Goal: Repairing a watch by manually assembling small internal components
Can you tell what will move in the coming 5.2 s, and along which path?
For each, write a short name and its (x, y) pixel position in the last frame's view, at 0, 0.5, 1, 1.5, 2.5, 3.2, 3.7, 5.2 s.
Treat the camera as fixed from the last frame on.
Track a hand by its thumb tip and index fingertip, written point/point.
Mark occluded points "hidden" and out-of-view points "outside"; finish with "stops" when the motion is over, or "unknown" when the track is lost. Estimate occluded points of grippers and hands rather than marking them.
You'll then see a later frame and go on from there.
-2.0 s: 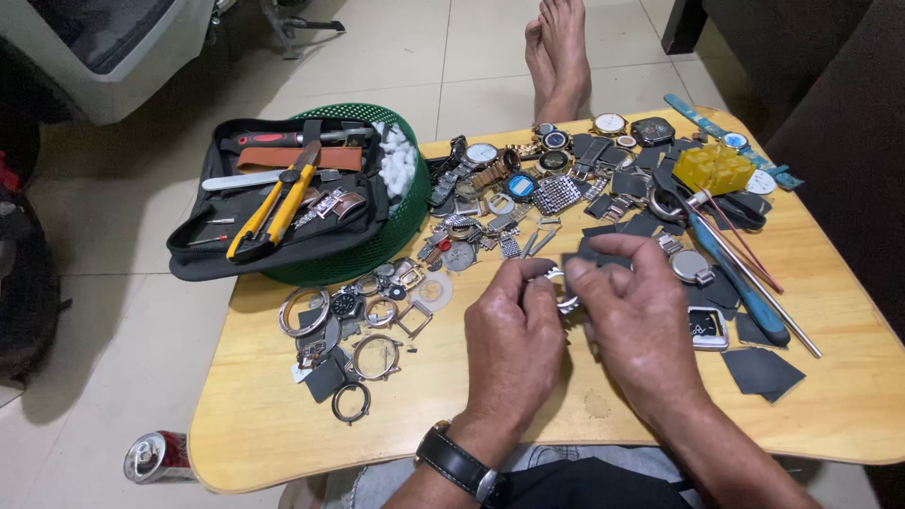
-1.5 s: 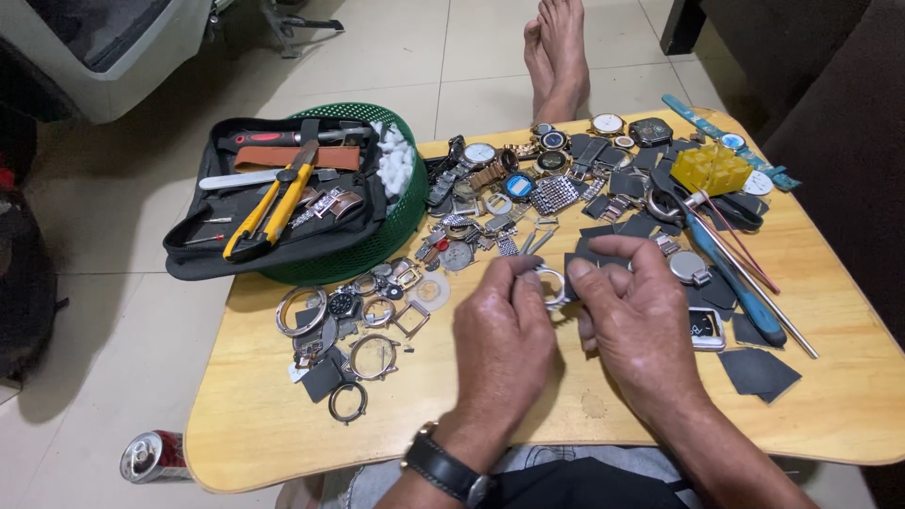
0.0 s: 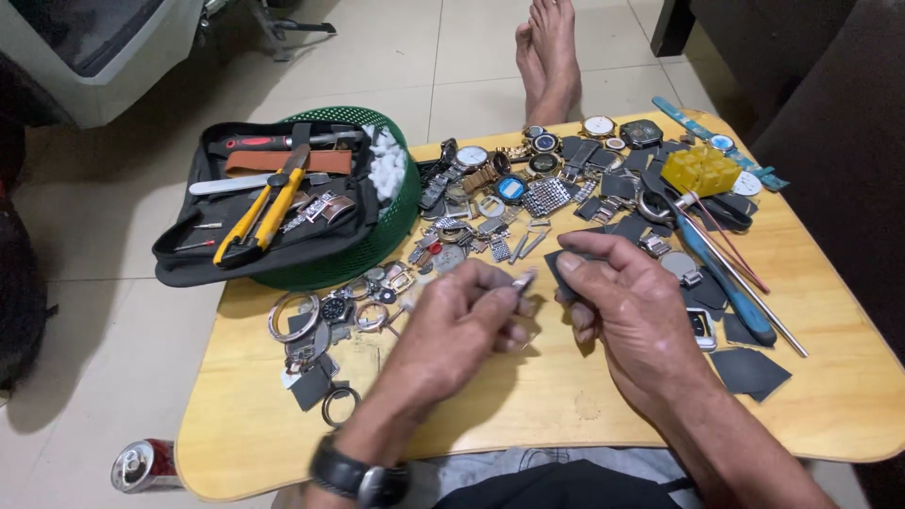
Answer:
thin rose-gold watch case: (520, 286) (518, 273) (465, 258) (541, 295) (549, 293) (539, 293) stops
dark sandpaper piece: (561, 273) (592, 269) (532, 285) (544, 274) (553, 266) (546, 276) stops
left hand: (506, 295)/(518, 297) (505, 279)/(516, 283) (451, 258)/(463, 260) (535, 293)/(544, 293) (541, 294)/(549, 298) (531, 287)/(543, 292) stops
right hand: (564, 261)/(562, 240) (598, 265)/(601, 246) (533, 275)/(531, 261) (546, 266)/(551, 256) (553, 259)/(559, 247) (548, 275)/(553, 263) stops

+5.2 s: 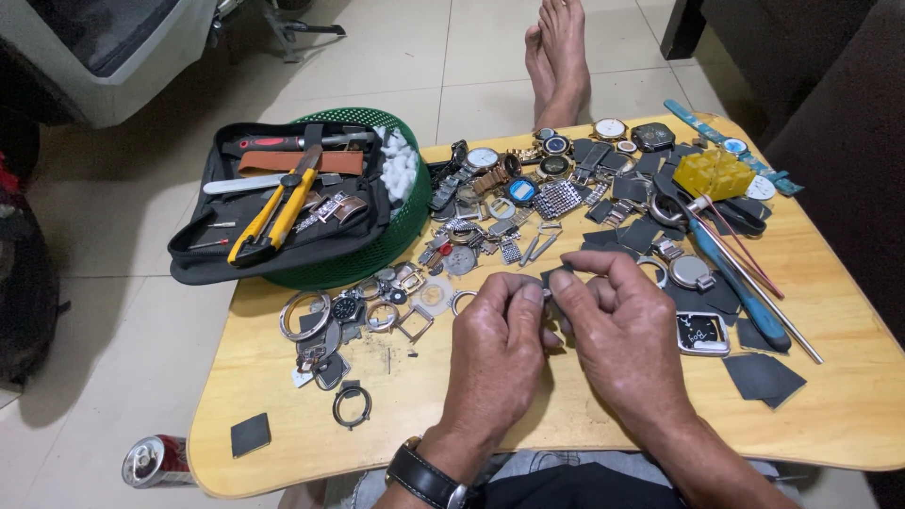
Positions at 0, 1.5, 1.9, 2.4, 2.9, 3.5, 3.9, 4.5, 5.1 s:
dark sandpaper piece: (554, 280) (553, 285) (555, 283) (556, 302) (553, 294) (553, 286) (549, 296) (557, 287) (563, 282)
left hand: (539, 289)/(550, 298) (532, 289)/(529, 284) (529, 287)/(525, 282) (528, 288)/(525, 281) (533, 288)/(529, 279) (535, 290)/(528, 280) (522, 283)/(516, 275) (527, 288)/(521, 279) (542, 297)/(535, 286)
right hand: (559, 276)/(561, 264) (559, 284)/(562, 275) (557, 278)/(562, 266) (558, 289)/(562, 283) (557, 281)/(561, 274) (556, 281)/(560, 270) (552, 291)/(555, 280) (560, 281)/(565, 274) (565, 276)/(571, 269)

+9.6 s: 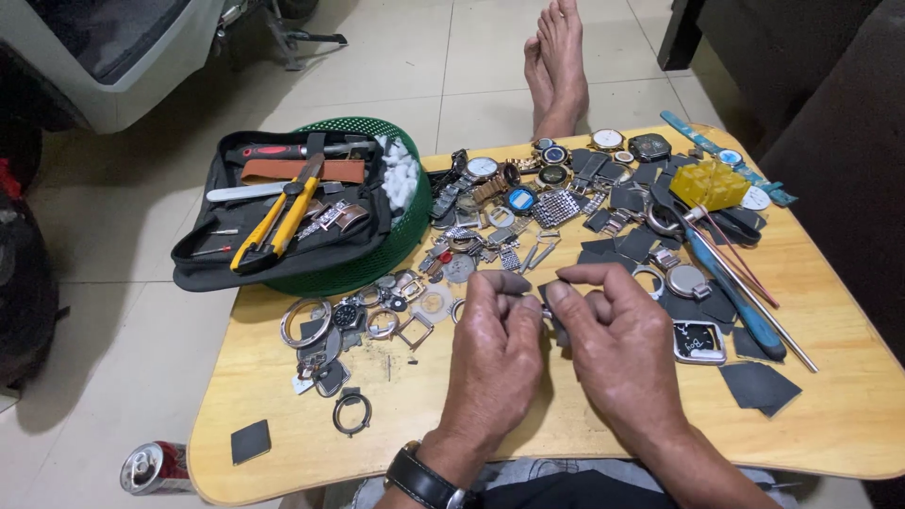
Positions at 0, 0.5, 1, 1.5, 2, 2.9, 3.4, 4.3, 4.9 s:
thin rose-gold watch case: (544, 308) (546, 313) (548, 308) (531, 299) (549, 295) (563, 305) stops
dark sandpaper piece: (552, 300) (549, 302) (555, 290) (575, 279) (587, 281) (566, 281) (566, 279) (570, 288) (566, 286)
left hand: (531, 297)/(528, 290) (530, 298)/(529, 290) (537, 300)/(530, 287) (527, 312)/(514, 268) (549, 295)/(549, 293) (557, 315)/(572, 308) (555, 312)/(567, 311) (552, 308)/(559, 315) (554, 311)/(560, 323)
right hand: (553, 287)/(555, 281) (551, 292)/(552, 287) (558, 285)/(564, 276) (575, 274)/(584, 256) (593, 268)/(600, 260) (571, 275)/(574, 265) (574, 273)/(575, 263) (574, 283)/(581, 274) (573, 278)/(580, 271)

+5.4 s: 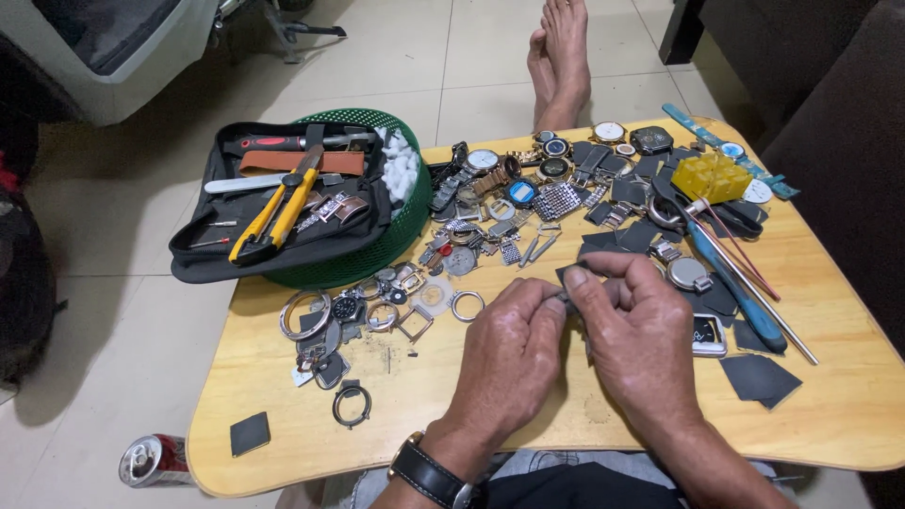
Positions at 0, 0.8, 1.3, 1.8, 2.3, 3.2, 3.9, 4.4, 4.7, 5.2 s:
dark sandpaper piece: (567, 277) (568, 272) (577, 261) (574, 263) (561, 277) (573, 271) (571, 272) (558, 291) (563, 278) (568, 278)
right hand: (573, 272)/(578, 265) (573, 265)/(571, 263) (583, 256)/(584, 250) (584, 257)/(581, 255) (567, 270)/(562, 268) (577, 263)/(579, 267) (580, 262)/(582, 268) (563, 278)/(570, 279) (568, 269)/(572, 268) (572, 265)/(574, 254)

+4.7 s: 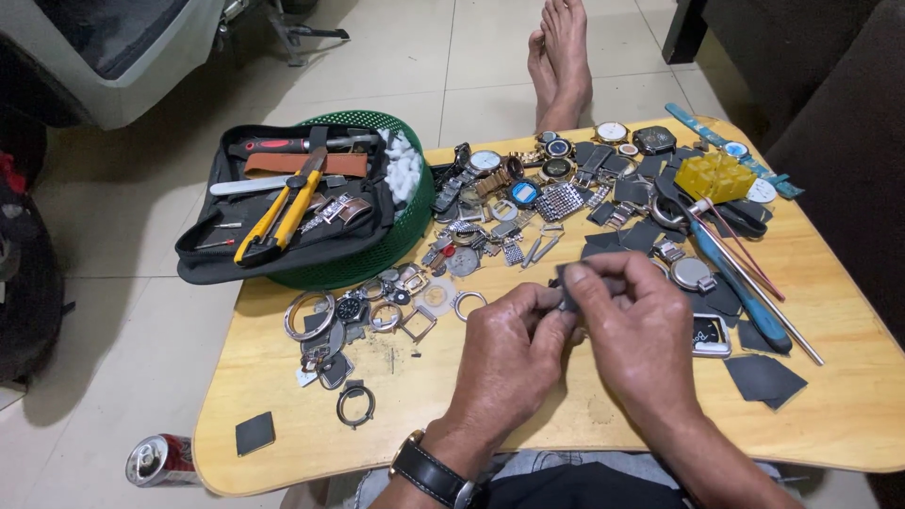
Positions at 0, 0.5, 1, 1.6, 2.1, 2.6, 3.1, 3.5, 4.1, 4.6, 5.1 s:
left hand: (568, 313)/(575, 313) (574, 314)/(580, 314) (570, 311)/(578, 309) (573, 318)/(584, 309) (574, 312)/(580, 305) (571, 300)/(569, 322) (560, 286)/(568, 311) (553, 286)/(560, 312) (545, 286)/(559, 301) (553, 289)/(563, 309) (538, 281)/(553, 299)
right hand: (572, 271)/(576, 270) (575, 267)/(578, 257) (576, 270)/(574, 259) (585, 266)/(579, 258) (588, 259)/(592, 255) (585, 261)/(586, 258) (586, 262)/(587, 258) (579, 264)/(583, 256) (567, 277)/(572, 274) (581, 266)/(584, 261) (577, 264)/(584, 259)

